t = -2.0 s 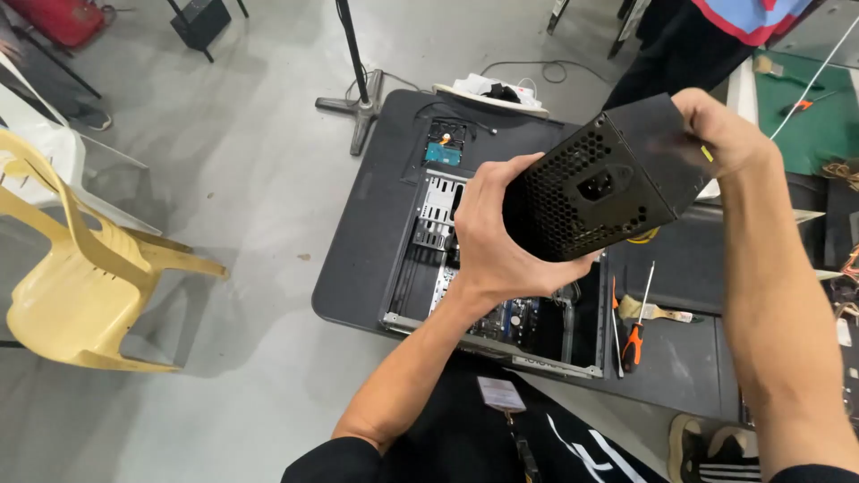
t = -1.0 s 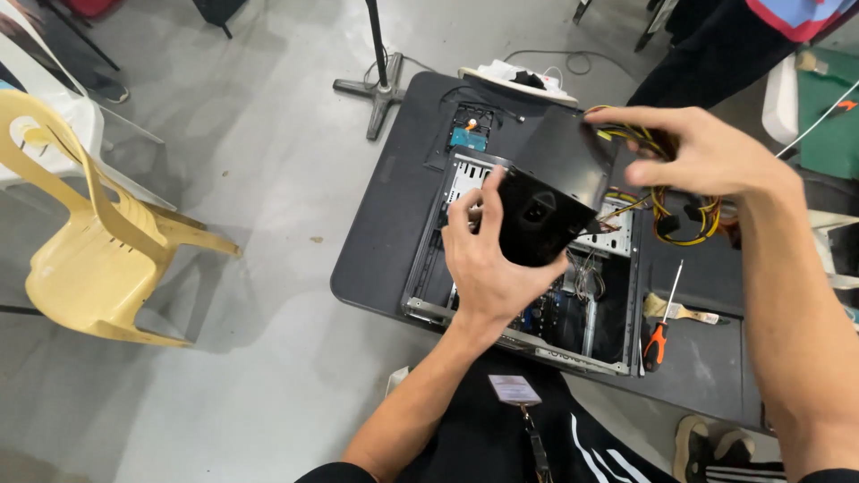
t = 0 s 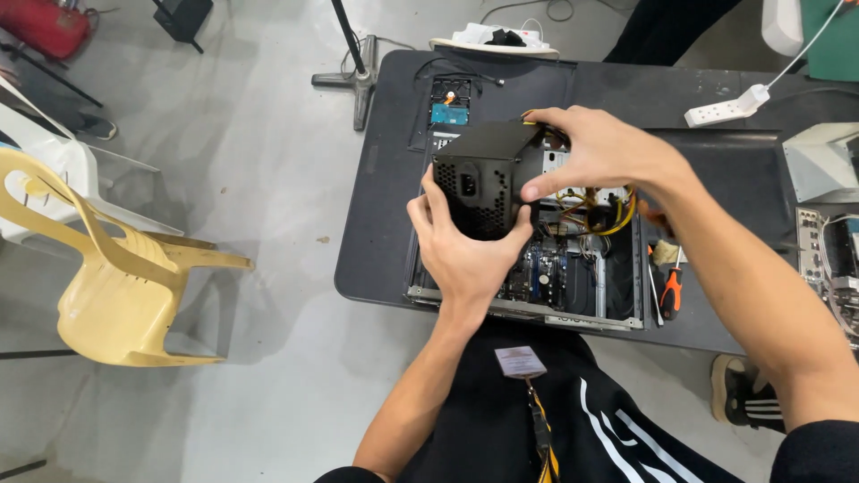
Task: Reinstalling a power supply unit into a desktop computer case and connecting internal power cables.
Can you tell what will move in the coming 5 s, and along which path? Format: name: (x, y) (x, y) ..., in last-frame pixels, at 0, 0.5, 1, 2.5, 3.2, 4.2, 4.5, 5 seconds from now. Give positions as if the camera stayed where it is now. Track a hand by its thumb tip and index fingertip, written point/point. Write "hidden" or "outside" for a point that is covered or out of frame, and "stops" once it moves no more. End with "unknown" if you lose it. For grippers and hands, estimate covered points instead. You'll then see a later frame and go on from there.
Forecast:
black power supply unit: (486, 177) (489, 183) (498, 192) (456, 225) (447, 240) (433, 252) (436, 252) (443, 266)
yellow and black power cable bundle: (597, 201) (650, 176) (594, 203) (540, 191) (506, 214) (483, 217) stops
left hand: (523, 214)/(432, 164) (424, 164)/(458, 168) (428, 196)/(460, 183) (480, 257)/(425, 211) (467, 264)/(428, 236) (422, 300)/(398, 277) (423, 295)/(399, 271) (433, 313)/(401, 257)
right hand: (521, 202)/(530, 121) (566, 177)/(553, 113) (523, 176)/(525, 131) (504, 204)/(481, 171) (477, 222)/(463, 213) (428, 221)/(443, 227) (440, 220)/(452, 230) (443, 243)/(455, 241)

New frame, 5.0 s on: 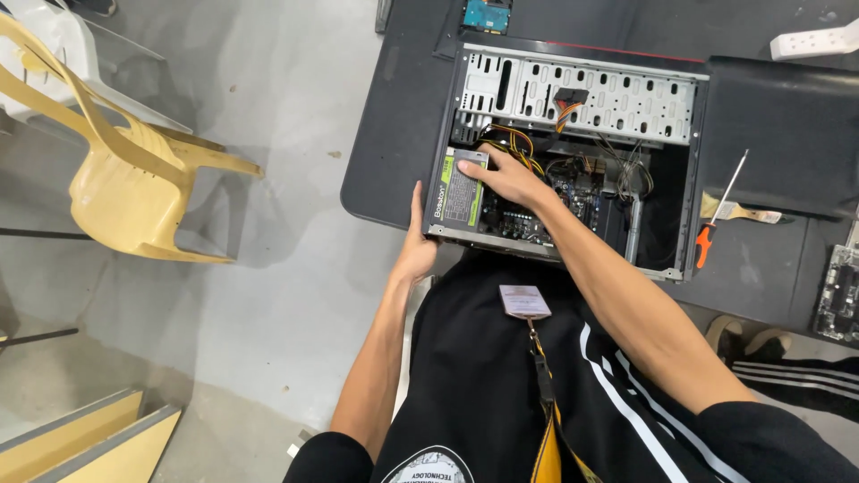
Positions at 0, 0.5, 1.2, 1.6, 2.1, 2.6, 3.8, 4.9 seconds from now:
yellow and black power cable bundle: (517, 145) (517, 145) (529, 146) (465, 131) (498, 148) (473, 113) (466, 143) (458, 126)
left hand: (443, 240)/(417, 176) (450, 255)/(490, 141) (452, 249)/(495, 153) (450, 249)/(484, 158) (455, 247)/(494, 151) (454, 249)/(495, 153) (449, 248)/(483, 161) (464, 234)/(492, 145)
right hand: (464, 165)/(477, 165) (467, 170)/(476, 168) (543, 123)/(570, 115) (420, 89)/(425, 90) (493, 219)/(508, 152) (429, 50)/(440, 78) (490, 161)/(491, 138) outside

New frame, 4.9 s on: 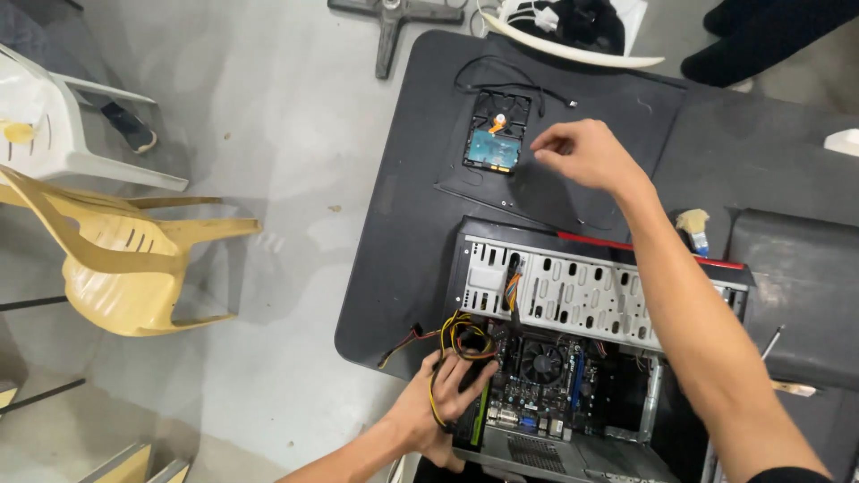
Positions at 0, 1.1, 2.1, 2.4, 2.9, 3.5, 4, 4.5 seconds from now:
black power supply unit: (467, 408) (454, 404) (453, 377) stops
orange and black Phillips screwdriver: (770, 346) (770, 346) (770, 346) (770, 346) (723, 351) outside outside outside
small silver screw: hidden (536, 194) outside outside outside outside outside outside
left hand: (462, 469)/(493, 364) (444, 467)/(485, 368) outside outside outside outside outside outside
right hand: (540, 155)/(534, 154) (539, 196)/(536, 196) outside outside (728, 402)/(734, 399) outside outside outside

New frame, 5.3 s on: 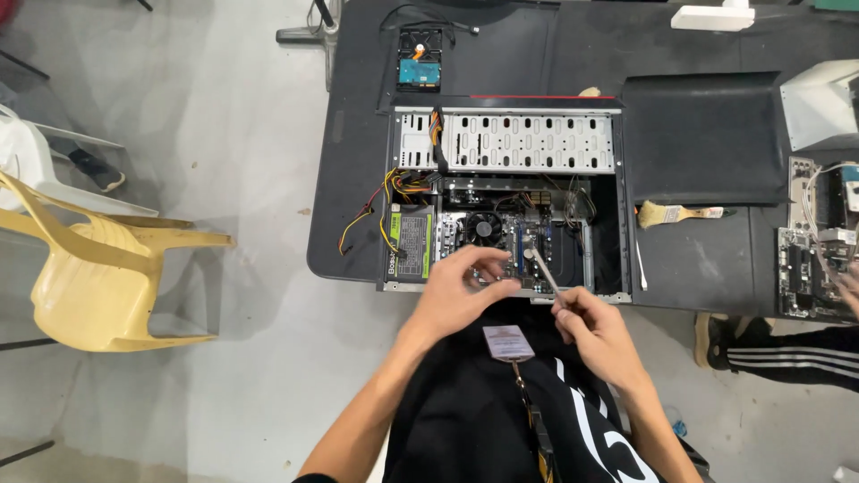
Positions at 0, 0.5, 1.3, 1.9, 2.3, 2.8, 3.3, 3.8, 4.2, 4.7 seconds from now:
black power supply unit: (411, 243) (413, 245) (419, 246) (426, 224) (425, 234) (427, 230) (439, 228) (465, 226) stops
open desktop computer case: (507, 197) (509, 195) (515, 190) (515, 164) (515, 185) (517, 194) (519, 190) (528, 161) (513, 161) (513, 161)
orange and black Phillips screwdriver: (556, 291) (665, 209) (658, 193) (660, 155) (699, 204) (519, 357) (513, 349) (549, 330) (546, 317) (551, 320)
small silver screw: (529, 252) (663, 150) (655, 139) (662, 101) (583, 187) (477, 301) (472, 298) (502, 271) (496, 261) (501, 262)
left hand: (519, 286)/(507, 257) (427, 308)/(457, 223) (434, 296)/(458, 212) (447, 272)/(463, 188) (444, 297)/(460, 207) (425, 291)/(457, 219) (443, 289)/(464, 217) (482, 285)/(478, 204) (484, 277)/(471, 198) (489, 281)/(473, 200)
right hand: (559, 312)/(551, 315) (615, 239)/(655, 246) (628, 227)/(655, 220) (630, 190)/(657, 180) (666, 209)/(686, 227) (516, 360)/(514, 361) (509, 349)/(510, 356) (549, 332)/(544, 333) (544, 317)/(538, 322) (540, 323)/(546, 310)

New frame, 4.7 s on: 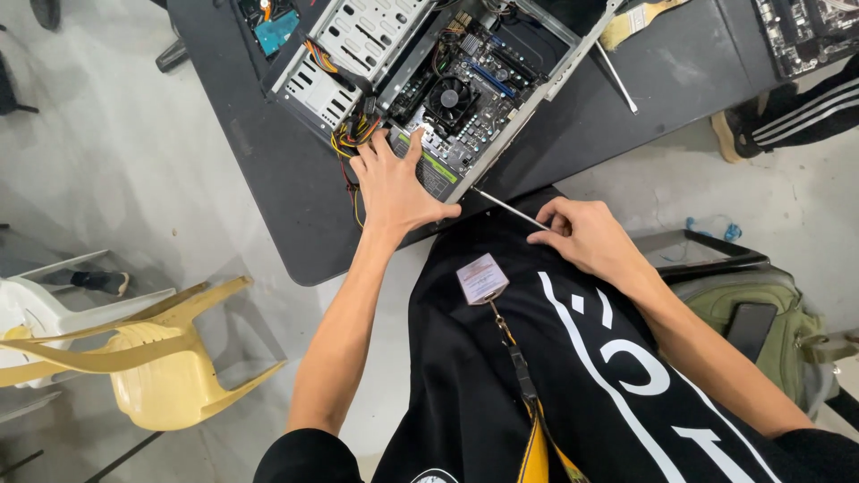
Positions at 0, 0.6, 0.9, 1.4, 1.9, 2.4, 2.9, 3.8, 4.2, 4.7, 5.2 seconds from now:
black power supply unit: (427, 166) (440, 174) (444, 174) (442, 177) (443, 186) (446, 190) (442, 183) (448, 177) (445, 178) (443, 180) (405, 190)
orange and black Phillips screwdriver: (548, 229) (583, 221) (573, 227) (584, 228) (575, 221) (582, 215) (574, 225) (569, 225) (562, 224) (555, 215) (555, 223)
small silver screw: (474, 189) (488, 187) (491, 186) (492, 185) (494, 186) (493, 185) stops
left hand: (467, 214)/(417, 135) (491, 210)/(428, 135) (492, 208)/(430, 135) (493, 206)/(430, 135) (491, 204)/(431, 131) (491, 201)/(432, 127) (490, 204)/(436, 134) (487, 211)/(429, 141) (488, 205)/(433, 138) (490, 204)/(435, 139) (508, 197)/(511, 189)
right hand: (537, 236)/(540, 220) (551, 213)/(548, 206) (550, 216)/(547, 216) (530, 208)/(539, 203) (529, 212)/(534, 200) (525, 201)/(528, 192) (520, 205)/(524, 193) (513, 197)/(509, 200) (508, 203)/(510, 194) (506, 191)/(501, 205) (528, 201)/(527, 170)

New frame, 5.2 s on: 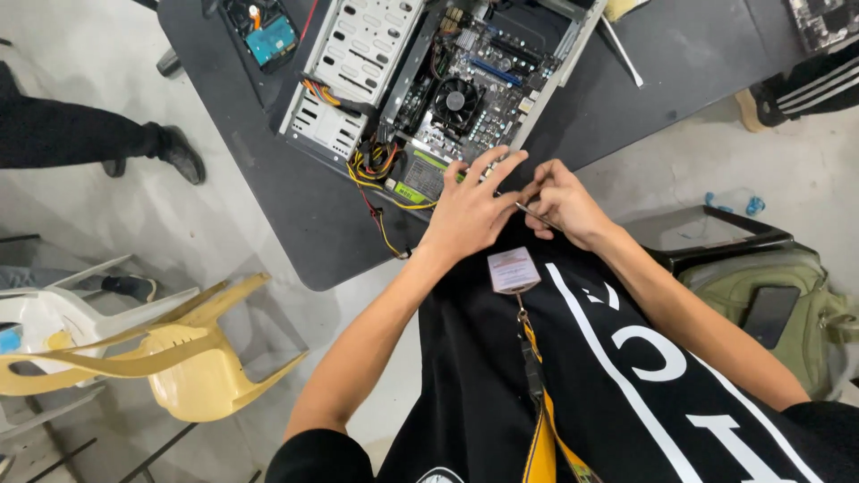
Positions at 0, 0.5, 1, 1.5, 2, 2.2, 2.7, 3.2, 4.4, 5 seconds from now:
open desktop computer case: (443, 74) (442, 81) (441, 82) (437, 83) (438, 79) (429, 112) (490, 125) (531, 128) (421, 132) (421, 132)
orange and black Phillips screwdriver: (564, 231) (588, 246) (581, 254) (585, 249) outside outside (613, 58) (653, 64) (458, 184) (456, 224)
small silver screw: hidden hidden hidden hidden hidden hidden hidden (293, 78) (330, 176) (327, 182)
left hand: (515, 207)/(517, 199) (507, 200)/(505, 211) (484, 214)/(480, 195) (480, 215)/(479, 191) (446, 248)/(446, 235) (410, 281)/(420, 270) (279, 147)/(291, 141) (293, 82)/(296, 78) (318, 181)/(326, 168) (315, 186)/(327, 178)
right hand: (536, 209)/(533, 177) (617, 274)/(604, 249) (609, 278)/(610, 258) (605, 261)/(597, 252) (582, 7)/(650, 2) (550, 65)/(582, 51) (602, 106)/(628, 109) (636, 109)/(653, 96) (498, 196)/(461, 175) (482, 255)/(456, 215)

